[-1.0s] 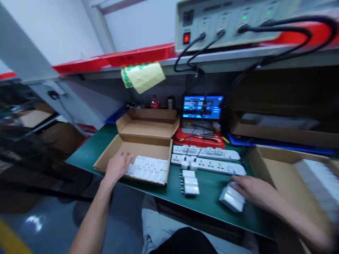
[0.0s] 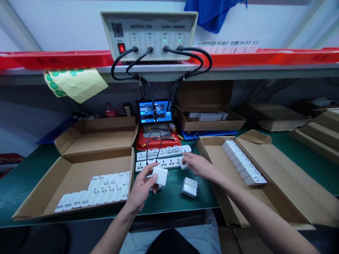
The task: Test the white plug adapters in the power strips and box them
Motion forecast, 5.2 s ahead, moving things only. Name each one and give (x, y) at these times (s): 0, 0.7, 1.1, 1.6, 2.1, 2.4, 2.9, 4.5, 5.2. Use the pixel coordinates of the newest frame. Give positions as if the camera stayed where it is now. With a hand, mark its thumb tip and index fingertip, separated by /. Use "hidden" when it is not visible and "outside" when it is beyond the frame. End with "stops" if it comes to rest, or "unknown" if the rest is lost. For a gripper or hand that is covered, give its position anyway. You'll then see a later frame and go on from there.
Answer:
white plug adapter: (160, 176) (174, 163) (174, 162) (173, 164) stops
thin black test cable: (147, 152) (147, 152) (147, 152) (147, 150) (147, 151) (148, 148) (168, 147) stops
thin black test cable: (159, 150) (159, 150) (159, 150) (160, 147) (176, 144) (187, 146) (185, 147) (182, 149) (182, 149)
left hand: (159, 175)/(158, 166) (172, 170)/(173, 159) (173, 173)/(176, 159) (146, 165)/(147, 161) (145, 165)/(148, 168) (150, 162)/(151, 165) (172, 159)/(172, 164) (148, 175)/(150, 164) (155, 169)/(154, 156)
right hand: (188, 167)/(183, 166) (183, 169)/(177, 161) (183, 169)/(178, 162) (158, 167)/(158, 164) (171, 157)/(173, 159) (184, 158)/(184, 161) (182, 160)/(184, 163) (163, 173)/(158, 164) (161, 176)/(151, 168)

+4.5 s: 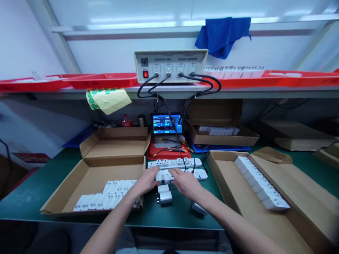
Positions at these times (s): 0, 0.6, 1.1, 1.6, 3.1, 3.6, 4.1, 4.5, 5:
pair of white plug adapters: (163, 176) (163, 174) (101, 177) (103, 187) (99, 187) stops
white plug adapter: (201, 206) (201, 206) (201, 206) hidden (163, 175) (166, 177) stops
white plug adapter: (165, 197) (165, 197) (165, 197) (165, 197) (152, 174) (158, 176) stops
left hand: (158, 185)/(161, 173) (167, 178)/(166, 165) (105, 179)/(105, 174) (108, 177)/(106, 189) (152, 179)/(151, 167) (157, 181)/(160, 173) (165, 183)/(166, 171) (186, 176)/(187, 174) (185, 173)/(187, 174)

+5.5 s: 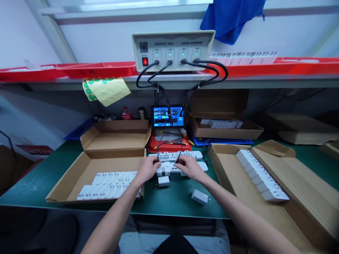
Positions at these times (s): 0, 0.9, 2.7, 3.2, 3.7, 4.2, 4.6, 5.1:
white plug adapter: (200, 197) (200, 197) hidden (198, 166) (195, 168) stops
white plug adapter: (164, 181) (164, 181) (164, 181) (164, 181) (172, 186) (179, 168) (183, 167) (185, 166)
thin black test cable: (181, 150) (173, 153) stops
left hand: (161, 163)/(160, 167) (160, 166)/(159, 170) (82, 186)/(81, 192) (145, 179)/(145, 174) (170, 186)/(174, 178) (179, 177)/(180, 163) (182, 175)/(184, 164) (184, 178)/(186, 164)
right hand: (176, 165)/(176, 168) (169, 168)/(169, 169) unknown

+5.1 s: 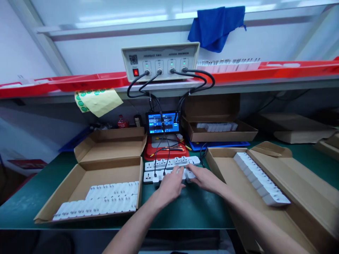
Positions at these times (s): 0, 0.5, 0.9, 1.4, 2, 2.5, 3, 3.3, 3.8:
thin black test cable: (155, 162) (155, 159) (156, 159) (158, 156) (163, 156) (164, 157) (167, 156) (164, 156) (164, 159)
thin black test cable: (168, 159) (168, 158) (168, 156) (175, 154) (194, 159) stops
left hand: (182, 186)/(183, 171) (156, 175)/(157, 173) (154, 177)/(155, 179) (160, 170)/(160, 177) (164, 171)/(163, 177) (163, 172)/(163, 178) (165, 172)/(164, 178) (164, 173)/(163, 179) (156, 186)/(159, 173)
right hand: (192, 181)/(186, 171) (166, 176)/(166, 174) (165, 176)/(166, 177) (169, 170)/(171, 173) (192, 169)/(194, 173) (191, 170)/(193, 175) stops

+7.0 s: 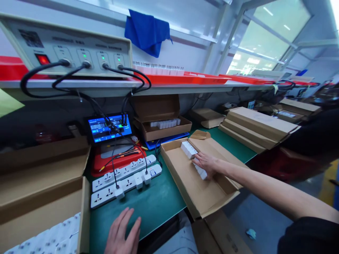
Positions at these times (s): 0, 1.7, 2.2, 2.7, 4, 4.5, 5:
stack of white plug adapters: (201, 169) (138, 212) (138, 212) (139, 212) (120, 226) (118, 223) (115, 217)
stack of white plug adapters: (188, 149) (186, 149) (188, 150) (190, 153) (162, 199) hidden hidden
right hand: (209, 179)/(194, 164) (190, 159)/(180, 147) (195, 160)/(182, 146) (196, 161)/(185, 152) (157, 220)/(160, 184) unknown

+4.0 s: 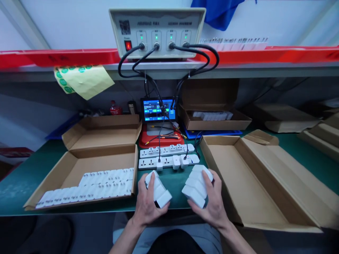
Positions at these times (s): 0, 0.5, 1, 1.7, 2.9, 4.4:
stack of white plug adapters: (158, 189) (160, 185) (162, 180) hidden (162, 188) (162, 188)
stack of white plug adapters: (197, 186) hidden hidden (187, 193) (191, 185) (191, 185)
thin black test cable: (159, 147) (159, 147) (159, 147) (159, 147) (159, 144) (173, 143)

